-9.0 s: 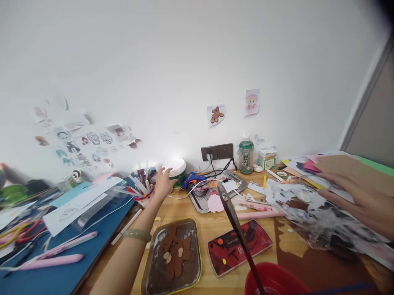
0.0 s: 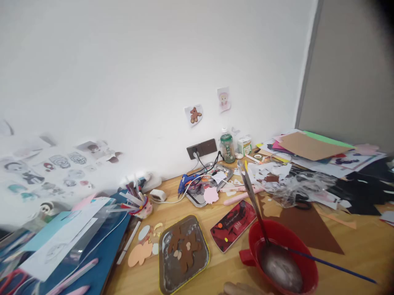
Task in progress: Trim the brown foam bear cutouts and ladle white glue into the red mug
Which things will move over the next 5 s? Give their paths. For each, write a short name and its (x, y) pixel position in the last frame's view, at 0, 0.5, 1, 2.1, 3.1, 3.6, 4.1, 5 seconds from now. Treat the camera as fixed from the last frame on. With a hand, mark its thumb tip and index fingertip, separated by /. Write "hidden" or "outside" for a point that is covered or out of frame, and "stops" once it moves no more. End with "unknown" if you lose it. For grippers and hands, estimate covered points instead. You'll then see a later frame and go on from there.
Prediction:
round white plastic lid: hidden hidden outside outside (235, 294) outside outside outside

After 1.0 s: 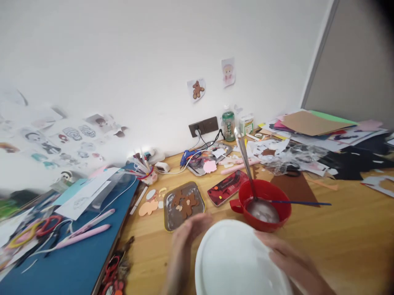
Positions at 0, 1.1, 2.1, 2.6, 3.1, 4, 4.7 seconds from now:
white glue tub with green label: (241, 275) (228, 239) (231, 239) (236, 244) (237, 240) (234, 242) (235, 238)
round white plastic lid: (240, 264) (222, 228) (222, 223) (228, 228) (228, 226) (226, 225) (226, 221)
left hand: (190, 226)/(205, 220) (230, 264)/(221, 211) (243, 249)/(225, 214) (253, 276)/(227, 210) (251, 262)/(229, 205) (242, 238)/(231, 212) (242, 243)/(233, 213)
right hand: outside/(275, 261) (218, 258)/(244, 206) (231, 263)/(239, 208) (241, 265)/(258, 214) (230, 256)/(253, 209) (231, 257)/(253, 211) (300, 231)/(320, 198)

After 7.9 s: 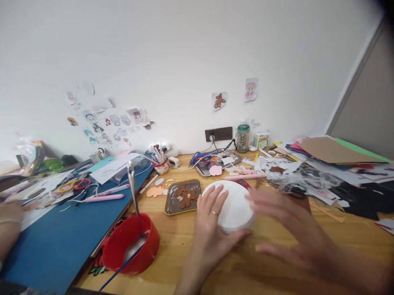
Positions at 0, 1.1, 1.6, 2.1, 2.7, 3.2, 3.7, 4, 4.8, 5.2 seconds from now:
white glue tub with green label: (230, 218) (238, 205) (237, 205) (233, 206) (227, 208) (225, 207) (226, 209) (226, 209) (230, 210) (232, 212)
round white plastic lid: (228, 205) (238, 196) (236, 191) (233, 195) (229, 199) (228, 198) (225, 195) (224, 192) (228, 190) (233, 199)
left hand: (246, 231)/(228, 192) (249, 222)/(211, 179) (246, 221)/(210, 179) (239, 222)/(207, 177) (234, 228)/(205, 180) (235, 226)/(203, 180) (234, 226)/(202, 180) (234, 227)/(200, 181) (234, 222)/(204, 183) (236, 223)/(207, 182)
right hand: (259, 245)/(247, 198) (256, 215)/(241, 190) (251, 205)/(238, 186) (248, 215)/(237, 189) (236, 225)/(220, 199) (235, 213)/(226, 203) (227, 211)/(223, 202) (228, 203)/(222, 198) (230, 202)/(226, 198) (249, 225)/(239, 178)

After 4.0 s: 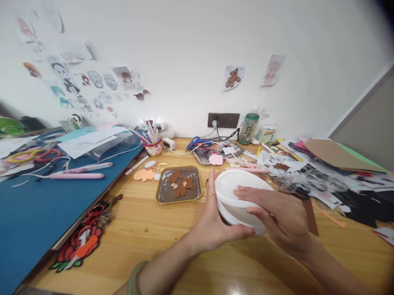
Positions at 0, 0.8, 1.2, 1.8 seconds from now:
white glue tub with green label: (243, 210) (247, 212) (251, 215) (251, 214)
round white plastic lid: (244, 189) (252, 187) (250, 197) (252, 189)
left hand: (253, 234)/(208, 171) (257, 230)/(213, 173) stops
right hand: (250, 205)/(240, 196) (254, 204)/(248, 197) (272, 234)/(258, 173) (288, 207)/(258, 174)

